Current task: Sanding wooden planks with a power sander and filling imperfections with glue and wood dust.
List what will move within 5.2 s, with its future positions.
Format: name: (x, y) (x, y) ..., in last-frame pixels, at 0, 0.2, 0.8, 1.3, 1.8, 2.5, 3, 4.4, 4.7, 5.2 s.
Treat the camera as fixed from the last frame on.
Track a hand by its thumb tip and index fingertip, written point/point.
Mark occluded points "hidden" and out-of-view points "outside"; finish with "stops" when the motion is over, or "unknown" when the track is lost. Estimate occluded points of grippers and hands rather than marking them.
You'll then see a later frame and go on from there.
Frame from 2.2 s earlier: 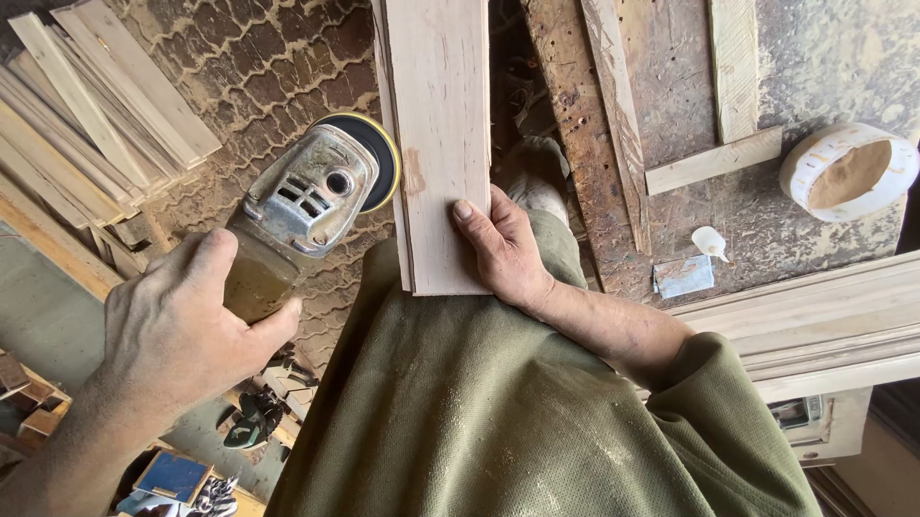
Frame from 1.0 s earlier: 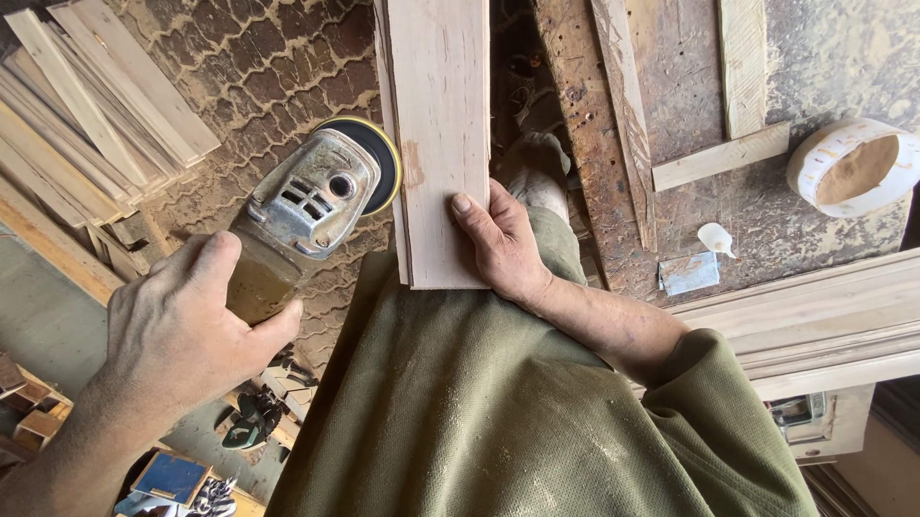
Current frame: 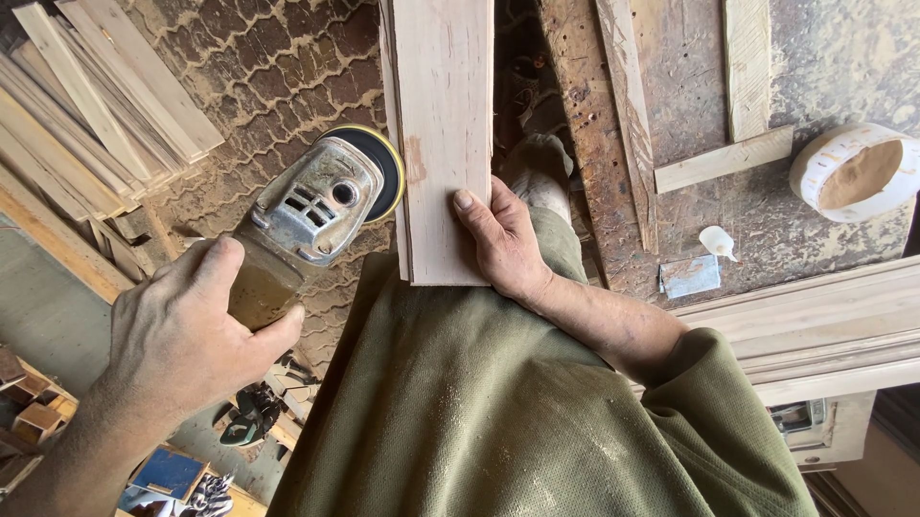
angle grinder sander with yellow-rimmed disc: (293, 234) (296, 236) (295, 238) (301, 240) (299, 213) (285, 200) (242, 119) outside outside outside
pale wooden plank with a filled patch: (441, 124) (440, 124) (442, 125) (444, 123) (446, 120) outside outside outside outside outside
left hand: (277, 310)/(239, 258) (281, 311)/(241, 260) (281, 311)/(243, 268) (284, 310)/(248, 270) (285, 274)/(247, 228) (295, 266)/(262, 232) (270, 183)/(237, 152) outside outside outside
right hand: (461, 201)/(450, 194) (464, 202)/(450, 187) (465, 200)/(452, 182) (468, 199)/(455, 189) (468, 198)/(455, 192) (710, 137)/(700, 132) (760, 149)/(728, 132) outside outside outside

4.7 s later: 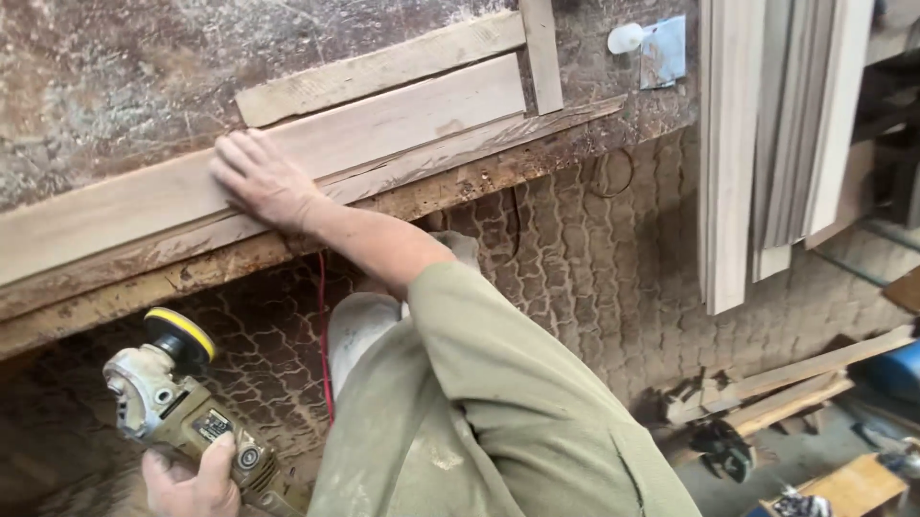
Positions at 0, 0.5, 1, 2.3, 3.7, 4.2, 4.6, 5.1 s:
angle grinder sander with yellow-rimmed disc: (187, 414) (280, 299) (294, 235) (444, 191) outside outside (289, 224) (475, 162)
pale wooden plank with a filled patch: (201, 187) (228, 191) stops
left hand: (219, 446)/(184, 434) (322, 319)/(285, 312) (304, 276)/(320, 262) (447, 228)/(445, 232) outside outside/(51, 350) (289, 256)/(305, 250) (458, 189)/(453, 200)
right hand: (223, 194)/(220, 163) (333, 302)/(324, 269) (280, 268)/(285, 245) (430, 216)/(434, 201) outside outside/(7, 337) (275, 236)/(277, 216) (478, 166)/(460, 149)

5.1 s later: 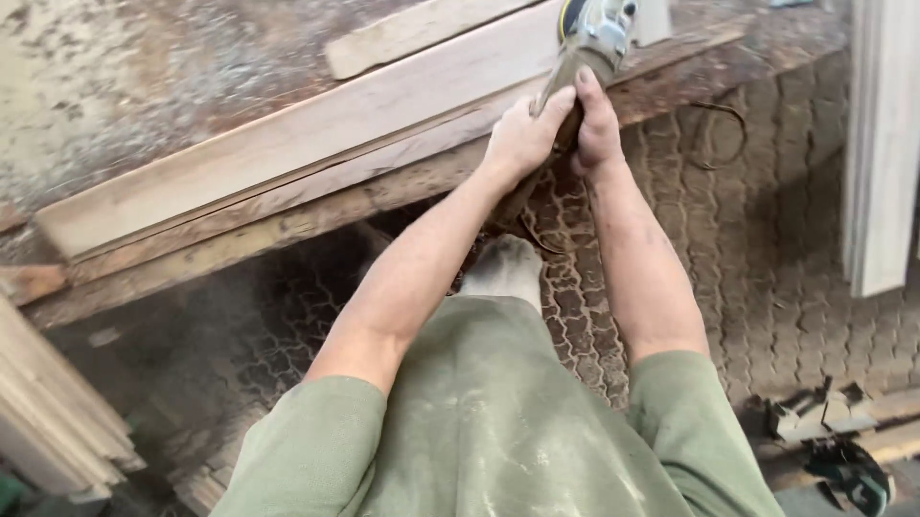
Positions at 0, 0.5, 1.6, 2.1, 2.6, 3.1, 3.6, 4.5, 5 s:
angle grinder sander with yellow-rimmed disc: (579, 75) (183, 201) (439, 119) (453, 117) (83, 275) (113, 290) (109, 297) (462, 120) (25, 297)
left hand: (561, 97)/(551, 122) (210, 230)/(243, 235) (433, 161)/(442, 160) (455, 144)/(458, 160) (123, 296)/(168, 292) (159, 309)/(191, 306) (141, 321)/(182, 306) (440, 155)/(457, 154) (72, 313)/(129, 306)
right hand: (581, 81)/(560, 68) (217, 217)/(217, 201) (427, 130)/(426, 129) (486, 114)/(468, 123) (119, 288)/(122, 269) (133, 302)/(137, 293) (130, 313)/(157, 292) (506, 107)/(484, 109) (66, 311)/(83, 292)

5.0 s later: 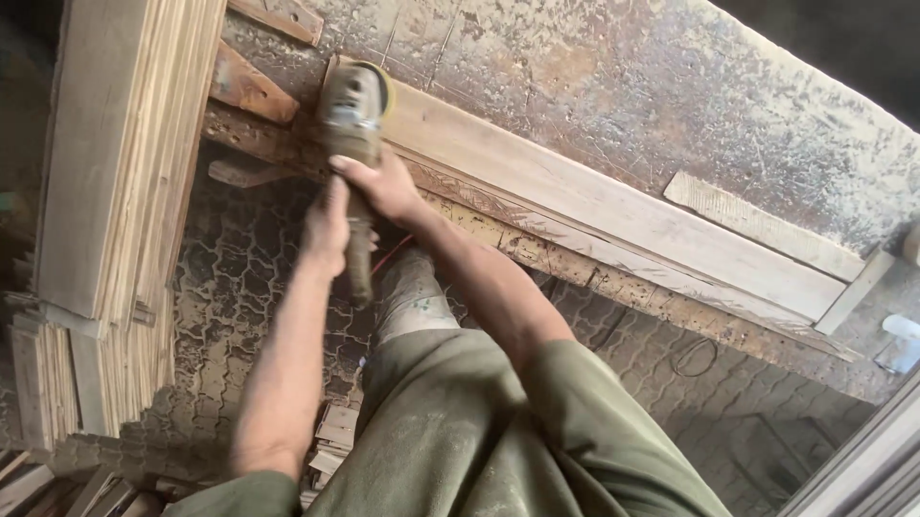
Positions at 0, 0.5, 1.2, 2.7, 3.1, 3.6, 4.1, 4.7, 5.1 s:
angle grinder sander with yellow-rimmed disc: (352, 146) (530, 203) (717, 349) outside outside stops
pale wooden plank with a filled patch: (582, 194) (582, 194) (582, 194) (582, 194) (582, 194) (581, 172) (601, 161) (586, 166) (596, 153)
left hand: (340, 176)/(359, 196) (543, 242)/(520, 246) (736, 433)/(687, 377) (559, 490)/(547, 491) (571, 421)/(556, 417) (491, 411)/(480, 407) unknown
right hand: (334, 168)/(341, 155) (525, 223)/(522, 211) (733, 378)/(728, 357) outside (837, 399)/(870, 389) (609, 220)/(628, 174) (638, 161)/(654, 170) (623, 167)/(652, 154) (569, 187)/(601, 155)

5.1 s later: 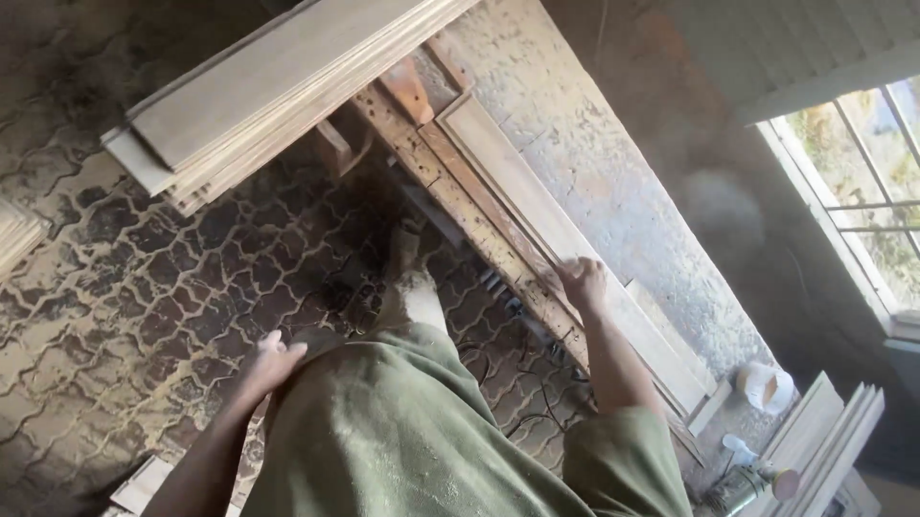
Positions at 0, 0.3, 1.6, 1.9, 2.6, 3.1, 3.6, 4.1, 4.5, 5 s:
pale wooden plank with a filled patch: (575, 258) (571, 258) outside outside (345, 94) hidden hidden hidden hidden hidden
pale grooved wooden plank: (788, 445) (788, 445) (788, 445) (788, 445) (788, 445) (788, 445) (788, 445) (788, 445) (788, 445) (739, 502)
left hand: (305, 348)/(286, 344) (297, 349)/(270, 341) (304, 133)/(268, 101) (297, 140)/(256, 91) (331, 241)/(338, 191) (383, 378)/(392, 345) (395, 378)/(389, 355) (532, 416)/(526, 394) (596, 465)/(585, 437) (517, 436)/(498, 418)
right hand: (554, 273)/(577, 261) (558, 272)/(586, 262) outside (404, 23)/(396, 25) (374, 413)/(372, 420) (377, 499)/(374, 502) outside outside outside outside

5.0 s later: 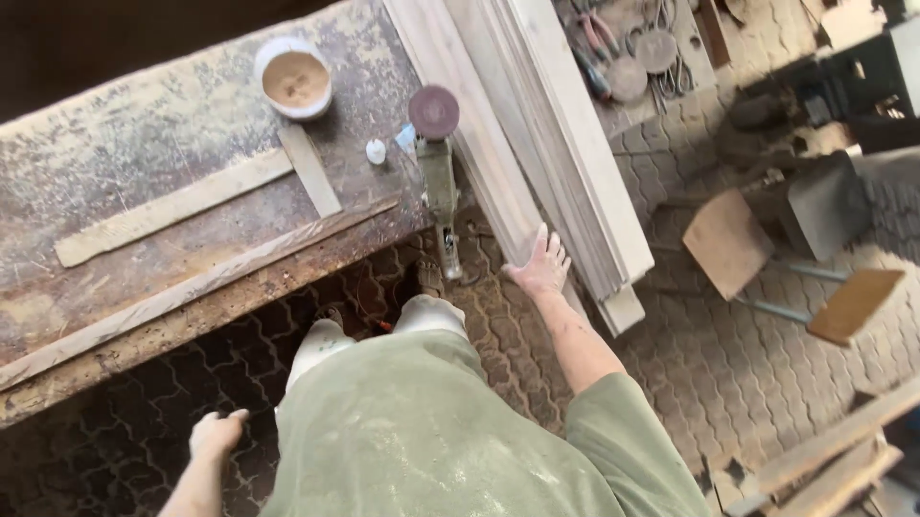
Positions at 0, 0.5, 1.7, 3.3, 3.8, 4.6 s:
angle grinder sander with yellow-rimmed disc: (437, 172) (437, 172) (437, 172) (437, 172) (449, 169) (368, 355)
pale grooved wooden plank: (474, 129) (490, 141) (109, 308) (169, 291) (67, 314) (67, 314)
left hand: (243, 408)/(222, 419) (342, 361)/(320, 362) (216, 376)/(212, 382) (102, 366)/(72, 344) (279, 401)/(260, 410) (287, 495)/(300, 494)
right hand: (509, 267)/(546, 225) (537, 255)/(556, 213) (250, 287)/(197, 260) (297, 333)/(288, 305) (436, 197)/(461, 188) (362, 380)/(371, 350)

